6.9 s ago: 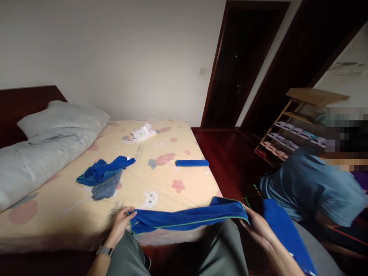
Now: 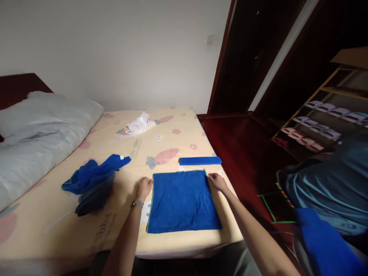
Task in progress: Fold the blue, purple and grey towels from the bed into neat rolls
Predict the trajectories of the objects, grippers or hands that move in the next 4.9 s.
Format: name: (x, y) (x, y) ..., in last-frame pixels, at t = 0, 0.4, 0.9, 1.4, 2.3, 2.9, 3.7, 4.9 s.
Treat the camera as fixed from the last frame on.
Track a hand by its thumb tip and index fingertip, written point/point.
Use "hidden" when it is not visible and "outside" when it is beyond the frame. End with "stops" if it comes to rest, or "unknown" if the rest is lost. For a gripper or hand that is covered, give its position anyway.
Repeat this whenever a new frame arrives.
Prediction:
blue towel with green trim: (182, 201) (182, 201) (183, 209) (183, 209) (182, 203) stops
left hand: (154, 180)/(153, 185) (150, 224)/(148, 232) (147, 236)/(147, 235) (150, 246)/(155, 234) (146, 232)/(148, 227) (148, 222)/(149, 220) (148, 221)/(149, 216) (178, 236)/(179, 218)
right hand: (206, 174)/(209, 177) (219, 220)/(223, 229) (225, 231)/(227, 230) (226, 238)/(222, 229) (223, 227)/(220, 223) (223, 218)/(220, 214) (222, 215)/(221, 213) (186, 237)/(185, 219)

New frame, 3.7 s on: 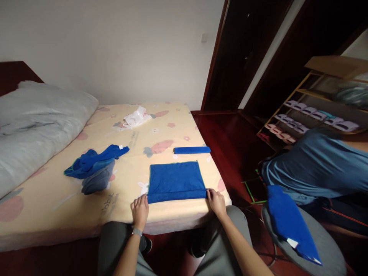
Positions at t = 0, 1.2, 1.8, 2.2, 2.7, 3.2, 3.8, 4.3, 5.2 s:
left hand: (147, 198)/(147, 194) (172, 207)/(172, 193) (156, 210)/(156, 196) (148, 202)/(153, 196) (143, 209)/(153, 202) (146, 206)/(148, 201) (147, 196)/(149, 189) (170, 202)/(173, 189) (151, 201)/(155, 192)
right hand: (208, 190)/(208, 190) (178, 206)/(177, 194) (197, 203)/(195, 191) (206, 201)/(200, 190) (212, 201)/(203, 194) (210, 199)/(205, 194) (208, 189)/(205, 186) (194, 194)/(191, 185) (206, 194)/(201, 188)

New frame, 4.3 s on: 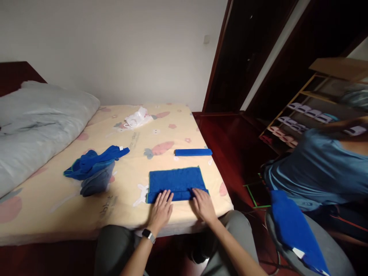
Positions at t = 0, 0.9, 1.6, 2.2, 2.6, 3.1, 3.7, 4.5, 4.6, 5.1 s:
left hand: (171, 206)/(173, 193) (151, 204)/(155, 195) (148, 202)/(150, 198) (148, 196)/(151, 188) (174, 200)/(177, 188) (161, 200)/(162, 188) (146, 203)/(153, 198) (148, 188)/(150, 182) (149, 188)/(152, 181) (161, 194)/(165, 184)
right hand: (195, 198)/(192, 189) (208, 198)/(202, 191) (208, 191)/(206, 189) (207, 186)/(206, 182) (186, 196)/(182, 186) (200, 193)/(195, 183) (210, 197)/(205, 192) (207, 185)/(206, 182) (206, 184)/(204, 178) (200, 192)/(193, 182)

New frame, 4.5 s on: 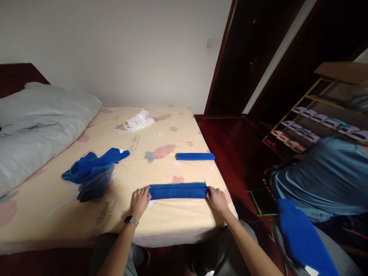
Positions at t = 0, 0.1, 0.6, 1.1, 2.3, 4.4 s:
blue towel with green trim: (178, 191) (178, 192) (178, 191) (178, 186) (178, 179) (195, 160)
grey towel with white lettering: (95, 186) (95, 186) (95, 186) (95, 186) (95, 186) (71, 182)
left hand: (148, 194)/(150, 188) (149, 194)/(152, 186) (161, 201)/(166, 190) (149, 190)/(151, 185) (151, 181)/(149, 181) (102, 168)/(101, 164)
right hand: (210, 192)/(209, 188) (209, 192)/(207, 185) (202, 199)/(195, 189) (207, 188)/(204, 185) (206, 176)/(208, 177) (260, 238)/(261, 237)

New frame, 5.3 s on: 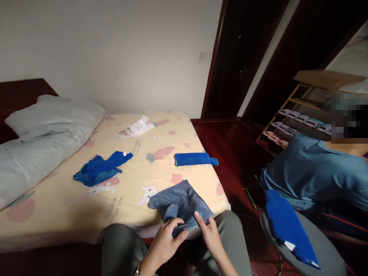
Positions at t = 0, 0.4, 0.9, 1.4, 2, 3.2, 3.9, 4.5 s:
grey towel with white lettering: (181, 205) (187, 236) (192, 235) (184, 225) (173, 192) (176, 197) (173, 193) (172, 192)
left hand: (185, 230)/(186, 225) (198, 215)/(193, 210) (178, 209)/(181, 209) unknown
right hand: (196, 213)/(199, 221) (196, 198)/(191, 210) (203, 203)/(199, 220) (258, 191)/(252, 194) (213, 166)/(213, 171) (212, 167)/(213, 170) (213, 162)/(214, 164) (212, 203)/(211, 197)

